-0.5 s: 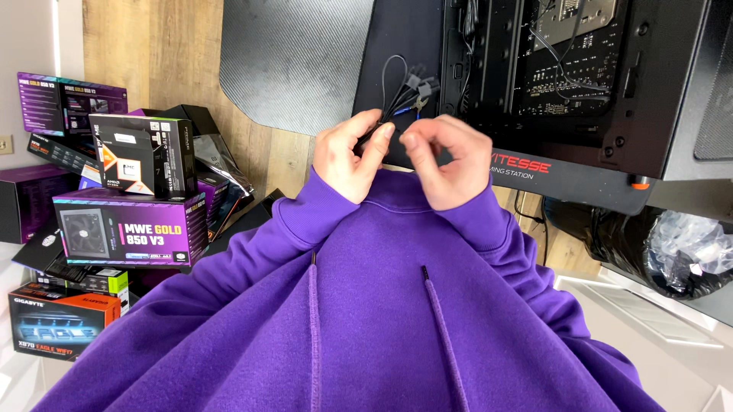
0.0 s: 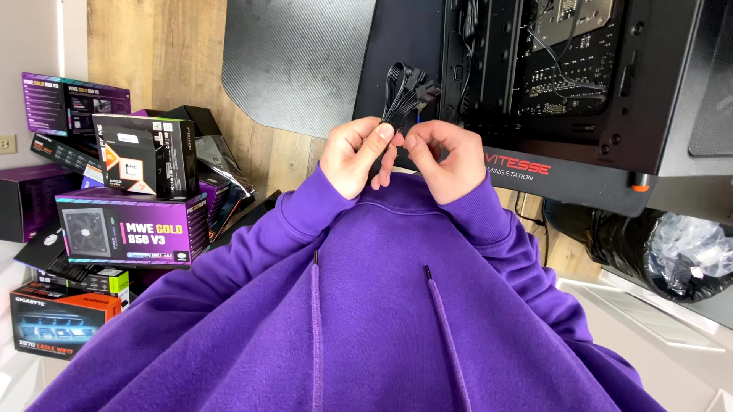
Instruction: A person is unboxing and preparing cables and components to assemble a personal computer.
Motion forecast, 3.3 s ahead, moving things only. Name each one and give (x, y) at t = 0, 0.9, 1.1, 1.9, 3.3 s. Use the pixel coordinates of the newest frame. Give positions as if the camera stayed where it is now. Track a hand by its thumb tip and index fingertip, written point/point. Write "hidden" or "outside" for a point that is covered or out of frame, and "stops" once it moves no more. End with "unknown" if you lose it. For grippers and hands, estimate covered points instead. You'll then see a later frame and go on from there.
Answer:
black flat power cable bundle: (400, 105) (641, 250) (694, 250) (644, 218) (707, 205)
left hand: (390, 127)/(402, 143) (636, 261)/(617, 256) (683, 264)/(663, 275) (646, 224)/(644, 212) (663, 206)/(666, 209)
right hand: (413, 135)/(406, 149) outside outside (669, 233)/(671, 216) outside

